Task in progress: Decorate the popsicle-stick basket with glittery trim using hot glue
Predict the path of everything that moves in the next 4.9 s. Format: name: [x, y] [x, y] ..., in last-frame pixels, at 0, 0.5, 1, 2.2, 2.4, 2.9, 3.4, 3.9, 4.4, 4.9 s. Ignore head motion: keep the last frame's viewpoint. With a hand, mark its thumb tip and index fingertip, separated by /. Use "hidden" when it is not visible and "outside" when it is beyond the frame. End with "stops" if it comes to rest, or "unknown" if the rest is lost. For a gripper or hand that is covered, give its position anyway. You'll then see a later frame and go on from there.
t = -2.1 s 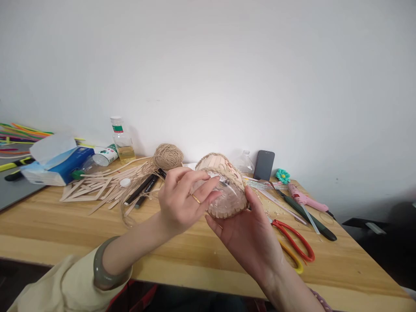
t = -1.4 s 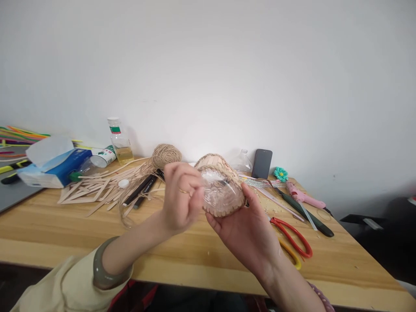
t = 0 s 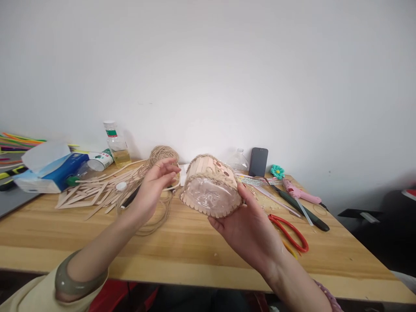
popsicle-stick basket: [211, 185] [200, 179] [203, 190] [203, 164] [207, 160] [214, 167] [208, 180] [207, 185] stops
left hand: [178, 167]/[177, 161] [191, 176]/[199, 174] [196, 182]/[209, 183] [203, 171]/[198, 157] [207, 167]/[203, 157] [209, 173]/[207, 162] [193, 154]/[197, 159] [198, 156]/[196, 157] [201, 159]/[197, 161] [201, 160]/[200, 159]
right hand: [233, 180]/[219, 175] [227, 189]/[227, 174] [227, 188]/[222, 185] [240, 158]/[239, 152] [234, 154]/[231, 162] [216, 181]/[227, 156] [214, 189]/[220, 162] [213, 197]/[218, 167] stops

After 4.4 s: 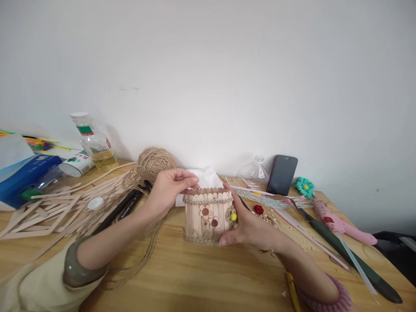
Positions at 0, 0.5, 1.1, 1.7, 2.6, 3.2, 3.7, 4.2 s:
popsicle-stick basket: [209, 217] [209, 216] [212, 217] [209, 206] [213, 242] [209, 208] [168, 155] [154, 153]
white paper tissue: [204, 179] [204, 179] [204, 179] [204, 179] [204, 179] [204, 179] [201, 187] [248, 155]
left hand: [202, 179]/[196, 181] [201, 179]/[201, 175] [193, 221]/[198, 211] [189, 217]/[202, 213] [265, 226]/[228, 224] [199, 211]/[203, 210] [147, 162]/[141, 148] [140, 159]/[140, 146]
right hand: [217, 245]/[225, 182] [218, 243]/[225, 183] [223, 242]/[224, 182] [240, 198]/[234, 190] [249, 225]/[251, 244] [346, 231]/[335, 234] [209, 201]/[207, 187] [276, 144]/[265, 141]

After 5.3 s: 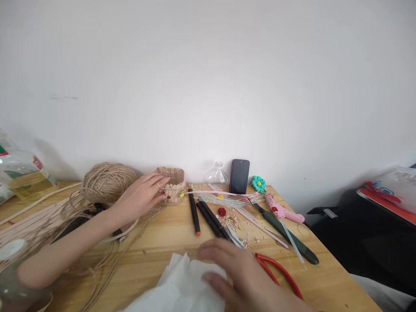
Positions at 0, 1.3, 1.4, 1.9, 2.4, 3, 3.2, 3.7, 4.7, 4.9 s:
popsicle-stick basket: [171, 185] [167, 186] [167, 186] [167, 186] [168, 185] [169, 186] [167, 185] [167, 196] [163, 199] [162, 200]
white paper tissue: [182, 288] [185, 276] [179, 267] [162, 254] [153, 271] stops
glittery silver trim strands: [228, 200] [232, 163] [229, 174] [212, 195] [205, 193] [203, 188] [207, 179] [193, 211] [183, 214] [181, 215]
pale pink ribbon strip: [218, 192] [230, 176] [223, 173] [218, 179] stops
left hand: [166, 191]/[169, 179] [168, 276]/[185, 267] [166, 265]/[182, 257] [161, 261]/[163, 241] [147, 192]/[160, 187] [169, 185]/[171, 179] [166, 185]/[167, 177] [164, 197]/[171, 184] [162, 199]/[169, 183] [162, 200]/[170, 179]
right hand: [202, 270]/[193, 256] [248, 175]/[242, 172] [243, 182]/[238, 179] [228, 200]/[228, 201] [214, 204]/[212, 200] [204, 196]/[207, 191] [215, 180]/[211, 179] [194, 203]/[191, 210] [188, 213]/[183, 212] [186, 214]/[183, 215]

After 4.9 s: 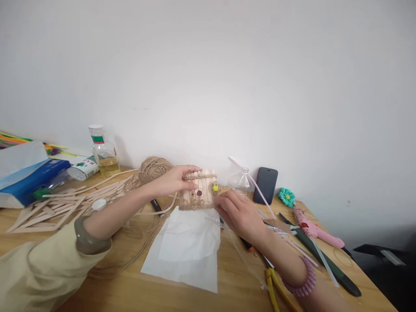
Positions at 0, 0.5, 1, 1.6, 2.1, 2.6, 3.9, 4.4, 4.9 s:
popsicle-stick basket: [198, 190] [204, 204] [202, 181] [199, 177] [193, 175] [186, 170] [221, 115] hidden hidden
glittery silver trim strands: [212, 205] [218, 204] [208, 197] [211, 192] [258, 181] [279, 155] [223, 199] [214, 178] [214, 178]
left hand: [201, 188]/[205, 175] [196, 190]/[204, 198] [195, 200]/[195, 176] [197, 189]/[194, 174] [190, 181]/[190, 179] [186, 177]/[187, 173] [195, 124]/[224, 115] unknown
right hand: [218, 205]/[215, 205] [223, 201]/[220, 202] [222, 198]/[222, 200] [219, 195]/[221, 191] [259, 155]/[260, 156] [287, 106]/[285, 109] [225, 187]/[225, 185] [241, 188]/[242, 183] [218, 181]/[216, 164]

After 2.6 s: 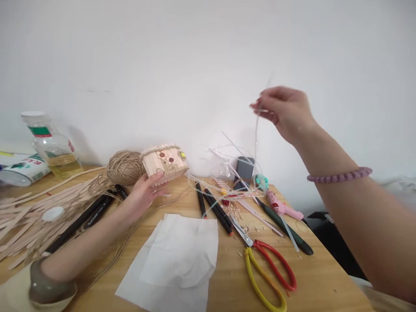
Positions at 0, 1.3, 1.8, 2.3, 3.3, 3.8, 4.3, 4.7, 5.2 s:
popsicle-stick basket: [164, 164] [197, 100] hidden hidden [191, 151] [196, 156] stops
glittery silver trim strands: [256, 143] [204, 191] [196, 169] [196, 170] [195, 172] [195, 177] [196, 177] [199, 173] [197, 174]
left hand: [164, 172]/[165, 167] [166, 109]/[200, 99] unknown
right hand: [264, 93]/[262, 96] [206, 178]/[206, 176] [222, 177]/[223, 173] [196, 175]/[193, 157] [210, 172]/[205, 176] [209, 174]/[204, 179] [209, 173]/[204, 178] [220, 170]/[217, 174] [220, 171]/[216, 174]

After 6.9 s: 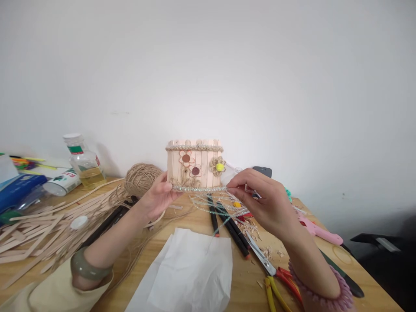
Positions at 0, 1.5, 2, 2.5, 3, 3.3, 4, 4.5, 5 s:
popsicle-stick basket: hidden [190, 165] [188, 169] [191, 172] [190, 179] [192, 178] [200, 173] [207, 186] [207, 188]
glittery silver trim strands: [202, 189] [198, 193] [193, 200] [195, 194] [192, 202] [193, 201] [203, 194] [211, 176] [212, 181]
right hand: [231, 186]/[230, 193] [232, 188]/[231, 196] [226, 192]/[223, 199] [211, 186]/[210, 182] [209, 193]/[207, 188] [208, 193]/[207, 188] [217, 193]/[219, 197] [237, 174]/[226, 169] [232, 180]/[227, 181]

